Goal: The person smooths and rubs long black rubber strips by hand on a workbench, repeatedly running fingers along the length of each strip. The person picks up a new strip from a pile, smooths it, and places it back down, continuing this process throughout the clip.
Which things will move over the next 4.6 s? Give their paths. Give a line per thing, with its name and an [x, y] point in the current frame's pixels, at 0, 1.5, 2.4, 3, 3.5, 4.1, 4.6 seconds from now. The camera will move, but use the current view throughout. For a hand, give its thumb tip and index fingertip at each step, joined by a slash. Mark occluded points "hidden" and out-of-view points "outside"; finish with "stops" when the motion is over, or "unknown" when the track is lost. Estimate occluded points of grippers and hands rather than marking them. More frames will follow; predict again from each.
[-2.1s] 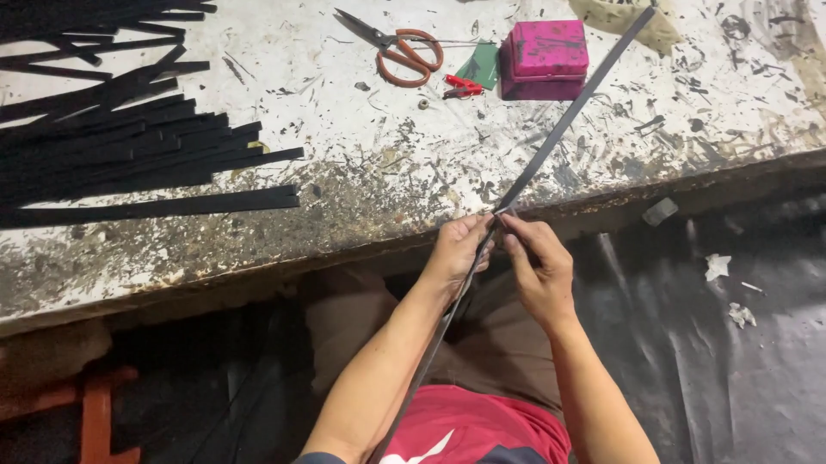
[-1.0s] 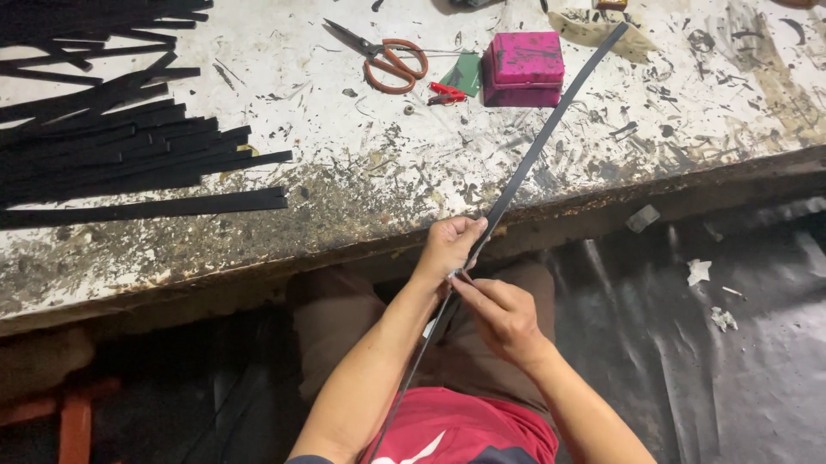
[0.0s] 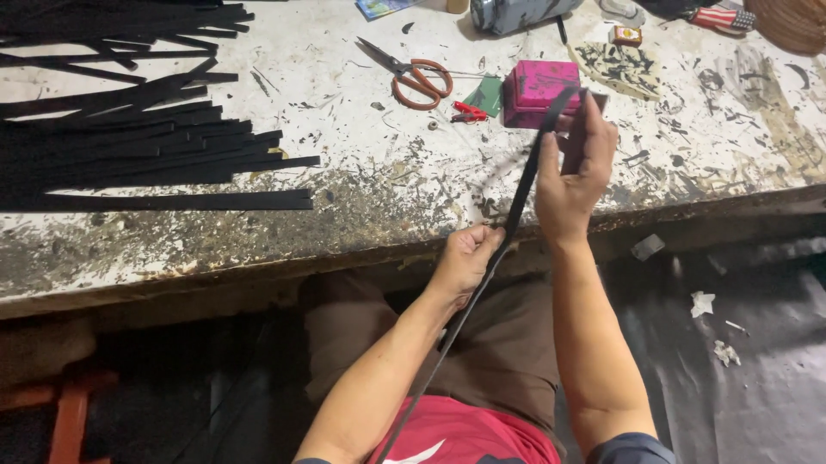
long black rubber strip: [492, 267] [444, 231] [456, 233] [451, 233] [452, 223] [457, 234] [456, 232]
small folded piece of sandpaper: [574, 139] [422, 265] [450, 252] [458, 233] [464, 210] [446, 256] [431, 278]
left hand: [500, 225]/[499, 241] [451, 194]/[452, 211] [463, 201]/[465, 216] [453, 195]/[458, 210] stops
right hand: [554, 135]/[589, 94] [435, 290]/[419, 273] [457, 270]/[446, 256] [462, 253]/[453, 234] [467, 231]/[458, 211] [457, 274]/[443, 263] [447, 297]/[426, 285]

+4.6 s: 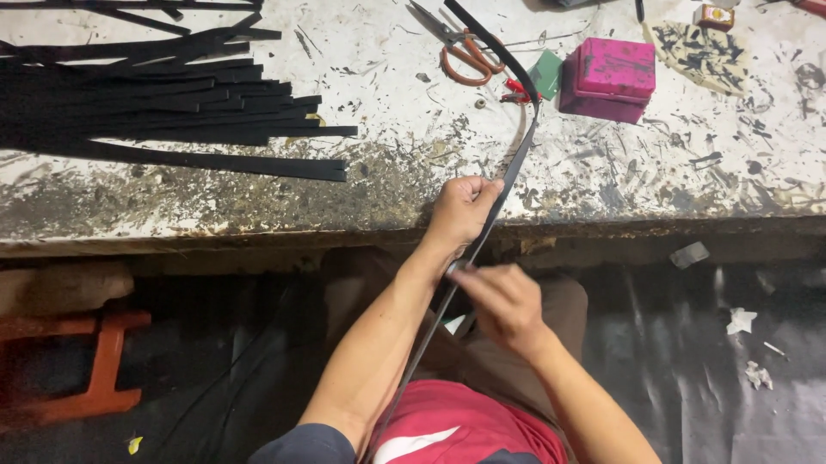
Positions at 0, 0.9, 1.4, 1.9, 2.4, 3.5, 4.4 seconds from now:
long black rubber strip: [490, 222] [497, 225] [496, 226] [502, 224] [502, 226] [502, 246] [506, 248]
small folded piece of sandpaper: [461, 269] [454, 293] [418, 349] [464, 280] [462, 257] [483, 275] [478, 288]
left hand: [496, 183]/[499, 198] [506, 185]/[487, 212] [505, 183]/[482, 211] [505, 185]/[506, 202] [453, 256]/[460, 279] [473, 274]/[466, 296] [483, 273]/[484, 292]
right hand: [475, 290]/[455, 276] [476, 316]/[450, 300] [434, 388]/[417, 355] [470, 306]/[454, 285] [467, 282]/[455, 262] [495, 290]/[478, 276] [489, 317]/[471, 299]

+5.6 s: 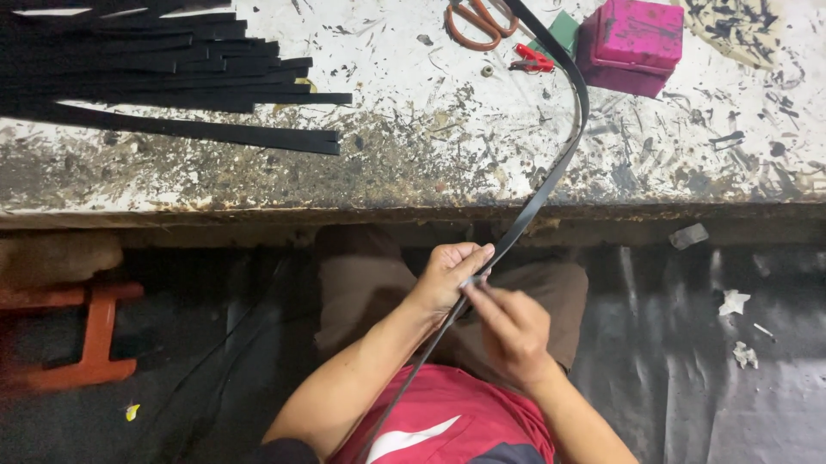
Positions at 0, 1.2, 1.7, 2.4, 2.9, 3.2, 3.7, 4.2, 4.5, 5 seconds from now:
long black rubber strip: [515, 231] [523, 227] [522, 226] [528, 221] [533, 216] [535, 215] [534, 217] [531, 214] stops
small folded piece of sandpaper: [475, 284] [482, 283] [470, 291] [469, 300] [445, 328] [447, 323] [456, 310] [489, 271] [469, 296] [444, 329]
left hand: [492, 249]/[485, 271] [502, 234]/[502, 252] [503, 233]/[491, 260] [513, 225]/[502, 250] [518, 220]/[501, 245] [518, 219]/[506, 244] [517, 220]/[500, 245] [514, 217]/[494, 243] [511, 208]/[496, 235] [514, 209]/[500, 236]
right hand: [492, 302]/[470, 290] [496, 303]/[473, 288] [487, 309]/[467, 296] [484, 320]/[463, 305] [452, 346]/[445, 332] [455, 345]/[446, 328] [468, 341]/[451, 317] [511, 302]/[482, 277] [476, 317]/[460, 298] [455, 349]/[438, 327]

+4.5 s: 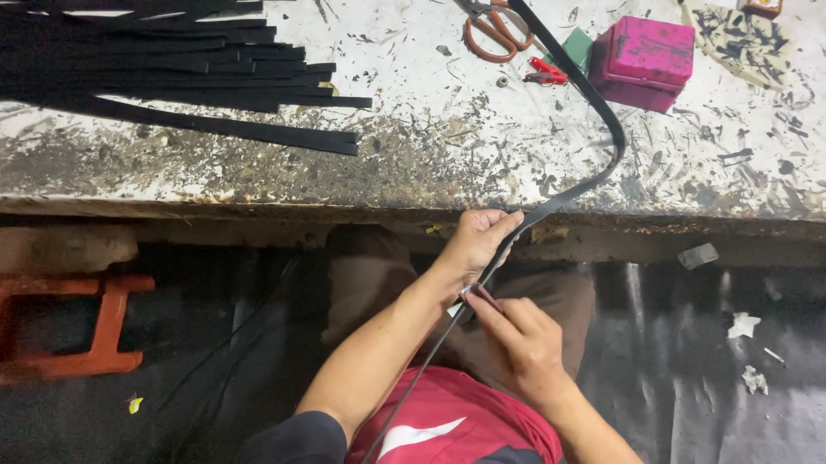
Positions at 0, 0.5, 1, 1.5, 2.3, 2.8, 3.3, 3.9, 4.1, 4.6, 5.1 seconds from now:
long black rubber strip: [536, 215] [540, 214] [540, 213] [537, 211] [538, 208] [542, 221] [561, 223] [559, 233] [562, 233] [564, 229] [564, 219]
small folded piece of sandpaper: [479, 295] [453, 325] [435, 344] [460, 319] [464, 313] [490, 248] [512, 235] [481, 276] [523, 251] [484, 283] [445, 322]
left hand: [522, 214]/[507, 239] [525, 214]/[511, 239] [525, 215]/[510, 238] [524, 212]/[504, 238] [523, 208]/[506, 235] [489, 247]/[493, 271] [495, 258]/[487, 285] [497, 257]/[484, 284] [497, 256]/[485, 283] [502, 247]/[495, 277] [507, 230]/[489, 260]
right hand: [485, 316]/[470, 297] [464, 346]/[447, 323] [450, 367]/[428, 344] [464, 341]/[450, 320] [482, 332]/[461, 318] [495, 272]/[481, 254] [518, 256]/[506, 237] [495, 305]/[479, 282] [521, 274]/[516, 251] [500, 303]/[481, 288] [465, 351]/[437, 324]

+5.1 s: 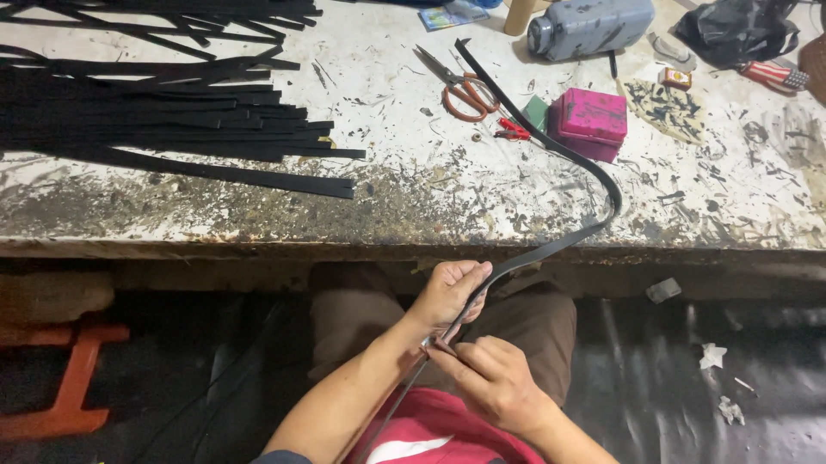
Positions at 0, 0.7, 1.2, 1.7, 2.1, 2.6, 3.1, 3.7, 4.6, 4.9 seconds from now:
long black rubber strip: [537, 254] [534, 255] [527, 253] [516, 254] [517, 253] [522, 252] [519, 251] [523, 250] [523, 253] [535, 249]
small folded piece of sandpaper: [438, 345] [511, 304] [480, 286] [438, 320] [468, 282] [441, 314] [442, 312] [429, 329] [467, 283] [496, 257]
left hand: [489, 264]/[474, 292] [486, 268]/[469, 296] [479, 263]/[470, 289] [475, 260]/[459, 288] [477, 260]/[466, 284] [482, 256]/[458, 282] [478, 256]/[464, 280] [488, 257]/[470, 283] [483, 257]/[466, 284] [486, 252]/[471, 277]
right hand: [456, 372]/[431, 348] [522, 316]/[521, 309] [495, 312]/[472, 296] [457, 351]/[438, 326] [486, 311]/[462, 291] [456, 345]/[435, 324] [455, 343]/[436, 324] [451, 362]/[432, 340] [484, 317]/[462, 294] [503, 285]/[493, 260]

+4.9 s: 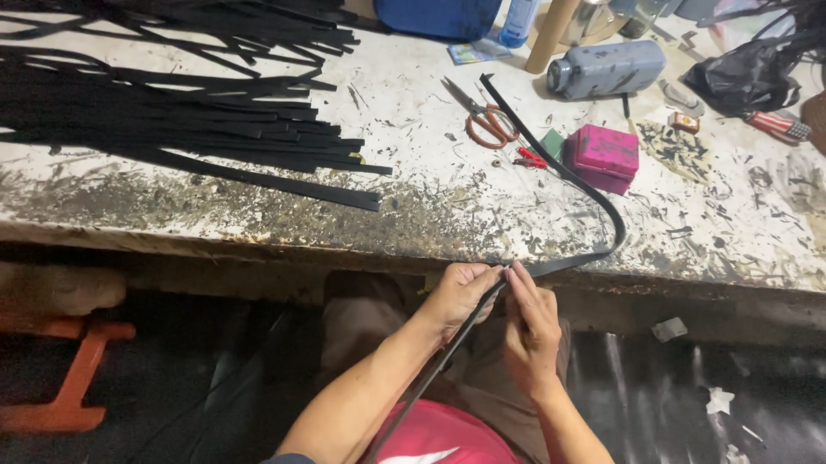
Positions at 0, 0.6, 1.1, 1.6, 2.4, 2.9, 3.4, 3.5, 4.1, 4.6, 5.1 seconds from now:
long black rubber strip: [549, 267] [539, 267] [530, 269] [529, 264] [522, 261] [529, 260] [537, 259] [536, 258] [558, 251] [554, 247] [543, 247]
small folded piece of sandpaper: [511, 272] [475, 307] [453, 327] [406, 389] [438, 347] [407, 397] [455, 297] [459, 289] [490, 256] [491, 241] [467, 275]
left hand: [501, 268]/[485, 291] [502, 264]/[484, 289] [497, 269]/[471, 293] [490, 264]/[475, 291] [488, 259]/[473, 285] [496, 258]/[468, 278] [506, 250]/[469, 273] [489, 251]/[469, 281] [475, 297]/[479, 325] [464, 288]/[464, 304] [455, 296]/[453, 302]
right hand: [516, 300]/[508, 274] [486, 344]/[470, 319] [475, 362]/[452, 339] [428, 449]/[399, 410] [448, 383]/[430, 364] [418, 435]/[394, 413] [469, 330]/[457, 311] [472, 317]/[458, 298] [499, 277]/[488, 257] [496, 265]/[489, 246] [480, 302]/[463, 283]

